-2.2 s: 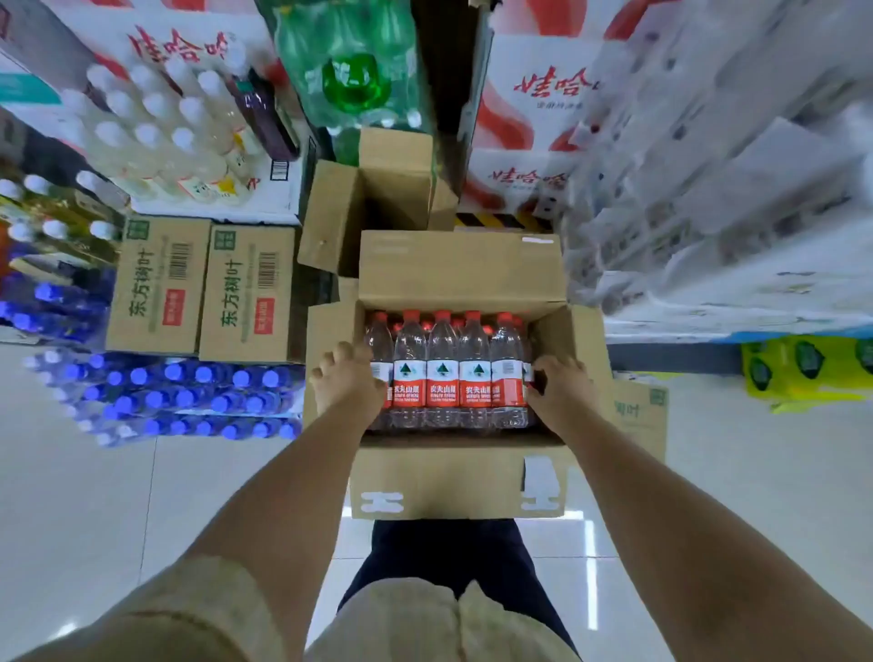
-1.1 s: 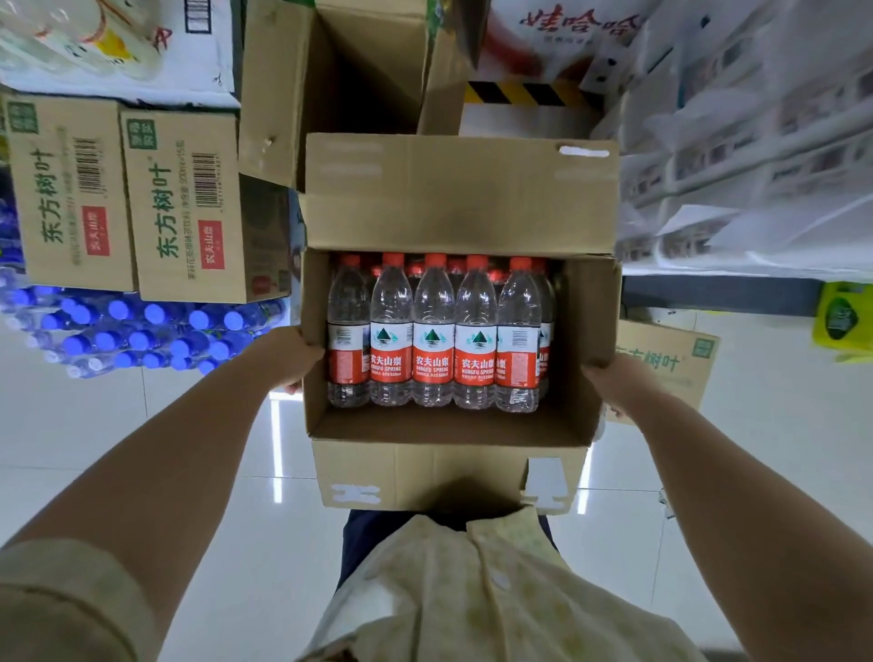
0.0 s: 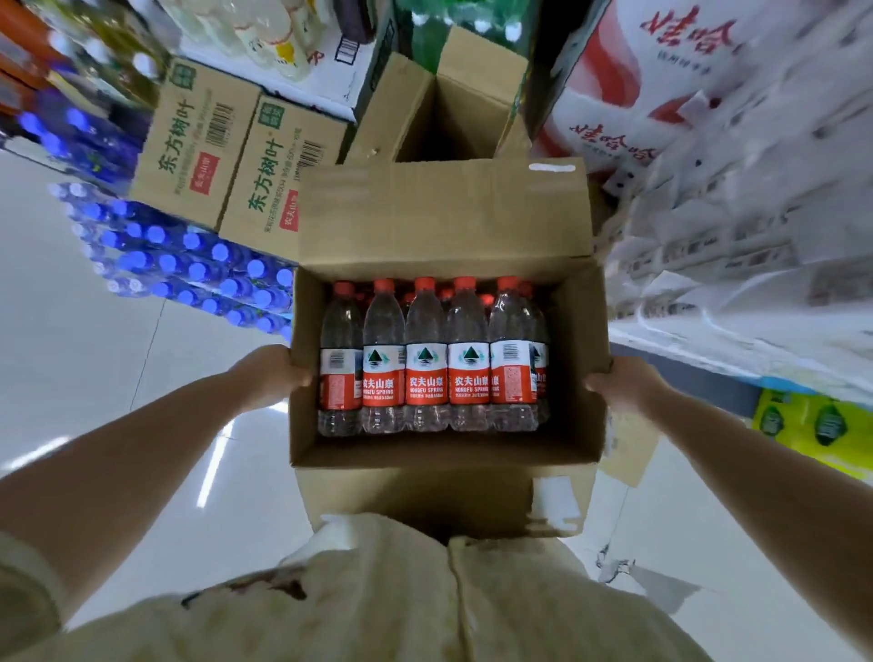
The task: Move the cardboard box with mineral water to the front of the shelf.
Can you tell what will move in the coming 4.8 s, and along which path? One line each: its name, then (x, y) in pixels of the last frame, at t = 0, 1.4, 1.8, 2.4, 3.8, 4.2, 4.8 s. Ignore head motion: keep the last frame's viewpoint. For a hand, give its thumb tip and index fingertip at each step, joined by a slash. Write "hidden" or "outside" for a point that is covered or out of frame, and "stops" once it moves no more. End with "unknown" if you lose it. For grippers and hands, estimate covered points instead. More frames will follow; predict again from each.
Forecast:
open cardboard box: (447, 358) outside outside outside outside outside outside
left hand: (308, 378)/(297, 386) outside outside outside outside outside outside
right hand: (590, 381)/(599, 395) (40, 331)/(42, 319) outside outside outside outside outside

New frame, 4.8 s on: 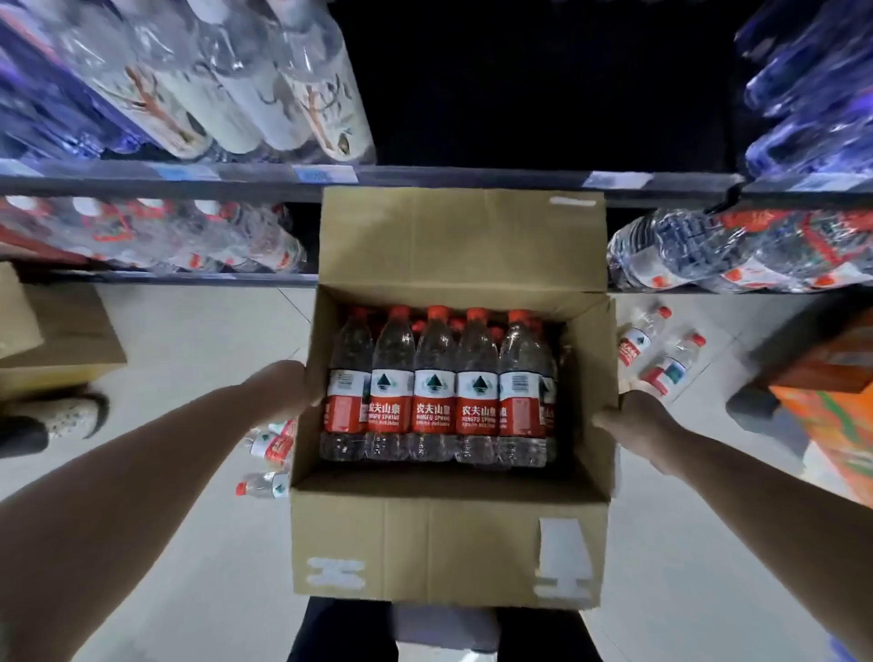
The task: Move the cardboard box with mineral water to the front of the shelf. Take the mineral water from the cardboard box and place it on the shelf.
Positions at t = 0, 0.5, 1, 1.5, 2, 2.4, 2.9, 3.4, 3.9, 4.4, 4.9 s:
open cardboard box: (456, 396) (456, 377) (451, 378) (450, 384) stops
red-capped water bottle: (477, 390) (477, 390) (477, 390) (477, 390) (477, 390) (464, 388) (464, 381) (466, 372) (467, 374) (456, 375) (468, 279)
red-capped water bottle: (521, 392) (521, 392) (521, 392) (521, 392) (521, 392) (493, 385) (495, 381) (499, 383) (505, 388) (499, 397) (530, 345)
left hand: (316, 389)/(311, 407) (350, 374)/(343, 383) (363, 382)/(356, 388) (357, 391)/(351, 395) (429, 410)/(427, 386) (472, 395)/(457, 375) (477, 412)/(449, 377) (477, 404)/(451, 378) (481, 397)/(465, 399) (475, 401)/(467, 404) (491, 372)/(463, 337)
right hand: (599, 420)/(608, 433) (558, 403)/(565, 413) (537, 397)/(544, 404) (536, 414)/(550, 409) (507, 408)/(515, 394) (483, 389)/(504, 385) (481, 406)/(499, 399) (482, 398)/(497, 396) (491, 392)/(500, 398) (485, 400)/(490, 399) (510, 361)/(515, 347)

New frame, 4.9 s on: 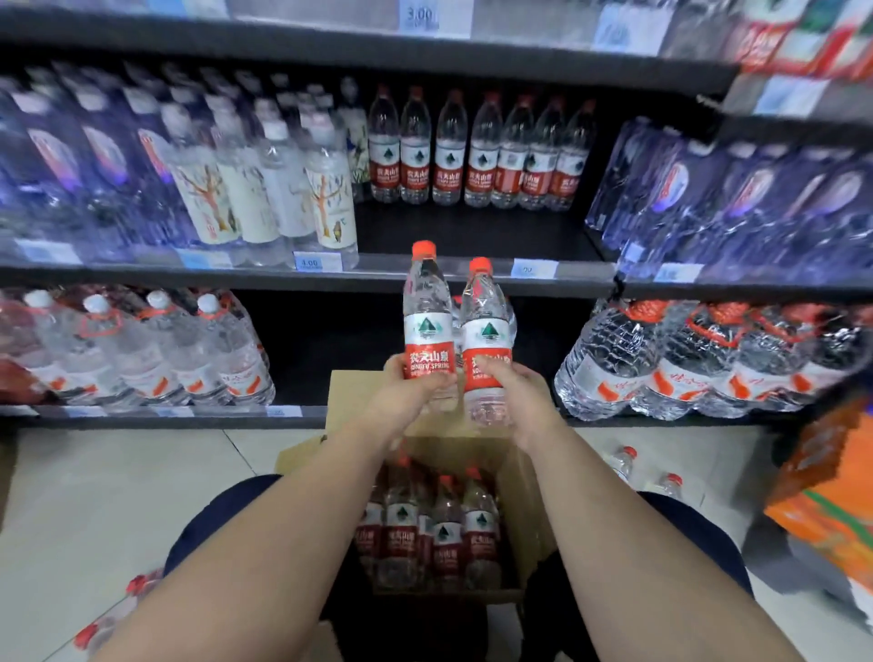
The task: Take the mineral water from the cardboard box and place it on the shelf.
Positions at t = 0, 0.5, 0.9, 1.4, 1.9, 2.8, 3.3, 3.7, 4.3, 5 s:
red-capped water bottle: (430, 328) (437, 240) (419, 192) (407, 189) (394, 186) (381, 174) (381, 171) stops
red-capped water bottle: (487, 341) (524, 246) (490, 191) (451, 189) (441, 186) (416, 172) (414, 168) stops
red-capped water bottle: (368, 519) (368, 519) hidden hidden hidden hidden hidden hidden hidden (373, 494)
red-capped water bottle: (401, 521) (401, 521) (401, 521) (401, 521) (401, 521) (401, 521) (401, 521) (401, 521) (401, 521) (406, 502)
left hand: (456, 381)/(427, 363) (474, 296)/(449, 275) (451, 197)/(424, 192) (425, 196)/(401, 176) (413, 203)/(381, 181) (394, 197)/(367, 188) (395, 195)/(373, 181) (407, 198)/(412, 172) (398, 447)/(399, 418) (380, 531)/(353, 507)
right hand: (472, 363)/(476, 366) (511, 265)/(514, 263) (475, 193)/(488, 201) (437, 204)/(451, 188) (425, 208)/(444, 185) (405, 193)/(424, 182) (413, 194)/(429, 183) (449, 214)/(451, 191) (463, 451)/(467, 422) (378, 526)/(409, 517)

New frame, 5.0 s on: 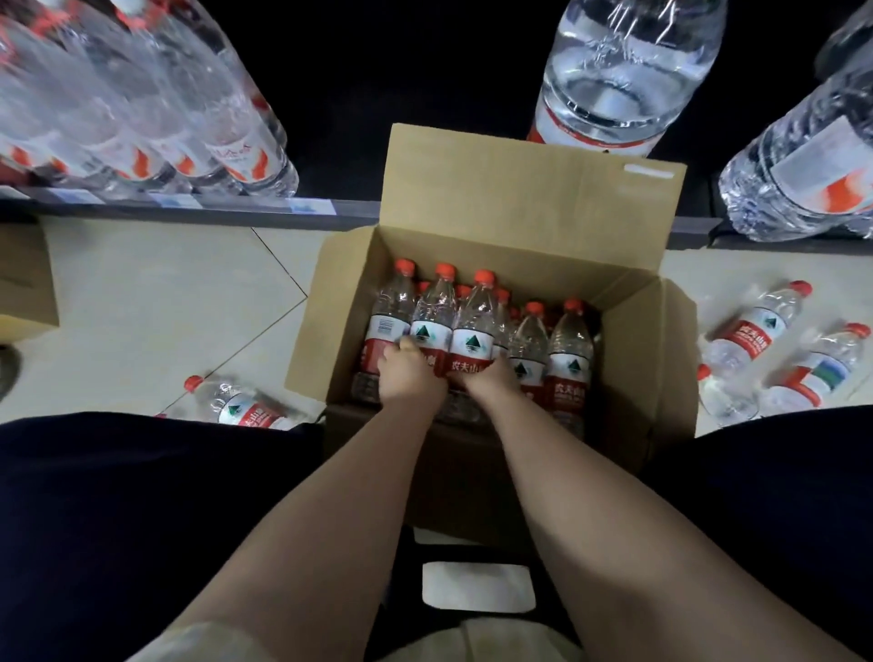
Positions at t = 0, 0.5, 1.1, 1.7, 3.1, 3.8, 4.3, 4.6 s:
red-capped water bottle: (431, 328) (438, 340) (452, 312) hidden outside outside outside outside
red-capped water bottle: (473, 341) (481, 356) (524, 338) hidden outside outside outside outside
left hand: (440, 374)/(405, 342) (465, 372)/(418, 349) (490, 366)/(461, 345) outside outside outside outside outside
right hand: (437, 369)/(476, 357) (471, 384)/(497, 370) (495, 362)/(515, 348) outside outside outside outside outside

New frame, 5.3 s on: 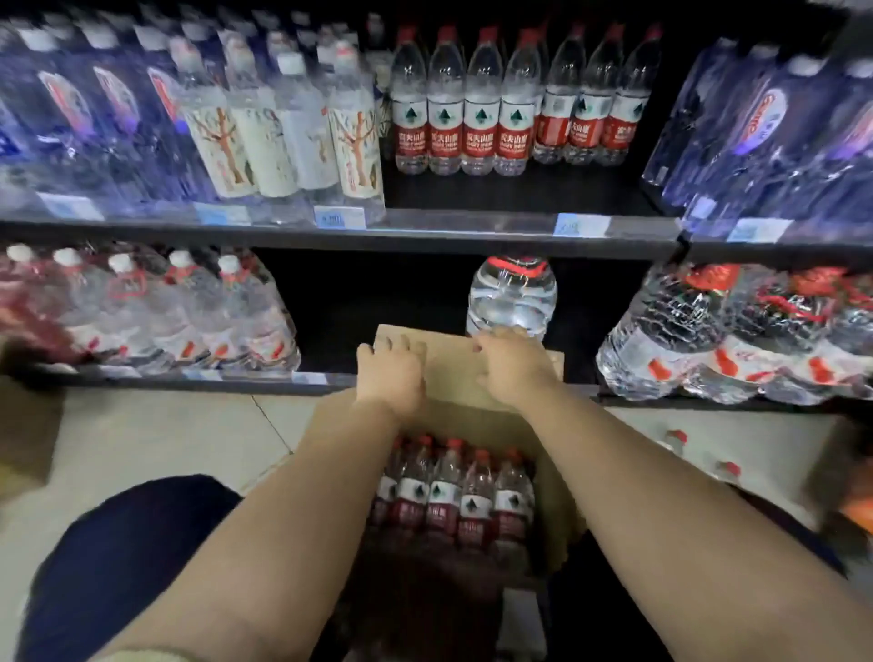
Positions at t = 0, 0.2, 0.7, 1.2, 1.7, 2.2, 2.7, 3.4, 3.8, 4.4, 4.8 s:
red-capped water bottle: hidden hidden (362, 464) (366, 463) (405, 473) (463, 481) (458, 486) (466, 418) (499, 283) (525, 118) (534, 108)
red-capped water bottle: (511, 502) (511, 502) (511, 502) (511, 502) (511, 502) (511, 503) (510, 511) (522, 402) (588, 238) (599, 131) (602, 130)
left hand: (412, 377)/(413, 350) (398, 457)/(392, 426) (378, 511)/(362, 472) (373, 493)/(345, 476) (421, 485)/(388, 479) (465, 497)/(473, 499) (470, 499)/(466, 507) (486, 404)/(489, 420) (529, 274)/(537, 291) (561, 130)/(540, 148) (556, 135)/(528, 116)
right hand: (482, 371)/(477, 348) (475, 445)/(475, 424) (427, 509)/(427, 487) (421, 501)/(423, 481) (455, 504)/(452, 484) (485, 519)/(517, 494) (493, 504)/(513, 520) (495, 439)/(514, 427) (553, 302)/(578, 282) (573, 166)/(597, 157) (580, 159)/(606, 140)

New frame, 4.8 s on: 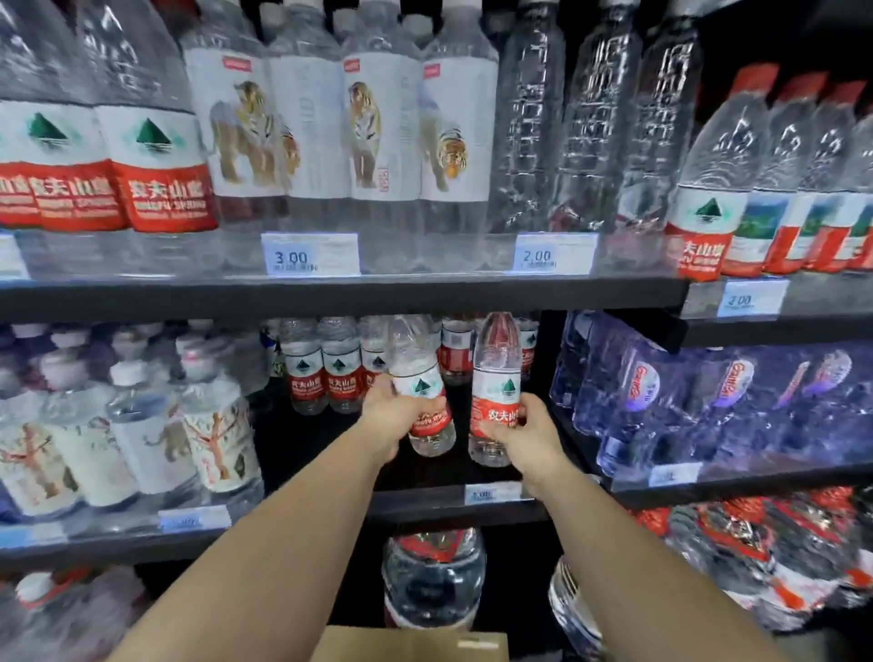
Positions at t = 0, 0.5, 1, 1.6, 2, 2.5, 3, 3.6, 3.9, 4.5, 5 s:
red-capped water bottle: (419, 386) (441, 386) (455, 359) (450, 348) (449, 355) (449, 355) hidden hidden hidden hidden hidden
red-capped water bottle: (495, 389) (486, 388) (494, 361) (485, 347) (485, 354) (485, 354) hidden hidden hidden hidden hidden
left hand: (448, 405)/(419, 378) (458, 424)/(426, 384) (464, 397)/(436, 377) (444, 379)/(432, 376) (439, 408)/(443, 392) outside/(359, 661) outside outside outside outside outside
right hand: (478, 424)/(501, 398) (468, 437)/(500, 402) (472, 406)/(507, 374) (464, 386)/(494, 357) (469, 419)/(485, 391) outside/(422, 653) outside outside outside outside outside

